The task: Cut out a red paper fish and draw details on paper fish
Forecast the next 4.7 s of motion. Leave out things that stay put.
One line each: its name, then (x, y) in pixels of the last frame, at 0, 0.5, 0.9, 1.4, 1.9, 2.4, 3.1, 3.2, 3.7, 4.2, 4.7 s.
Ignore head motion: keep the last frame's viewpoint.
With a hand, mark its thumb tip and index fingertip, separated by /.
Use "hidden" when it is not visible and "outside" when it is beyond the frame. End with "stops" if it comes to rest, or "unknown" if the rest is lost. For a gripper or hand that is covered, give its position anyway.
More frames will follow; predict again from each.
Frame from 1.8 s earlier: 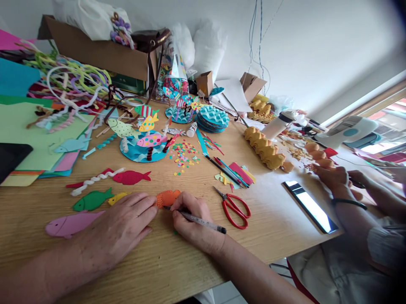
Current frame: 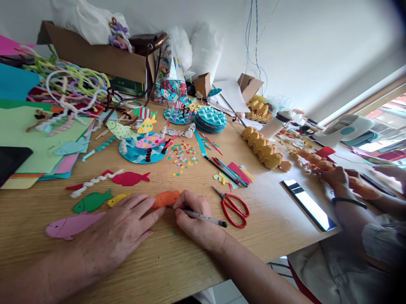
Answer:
left hand: (147, 217)/(164, 210) (147, 217)/(163, 210) (147, 219)/(163, 211) (153, 220)/(165, 211) stops

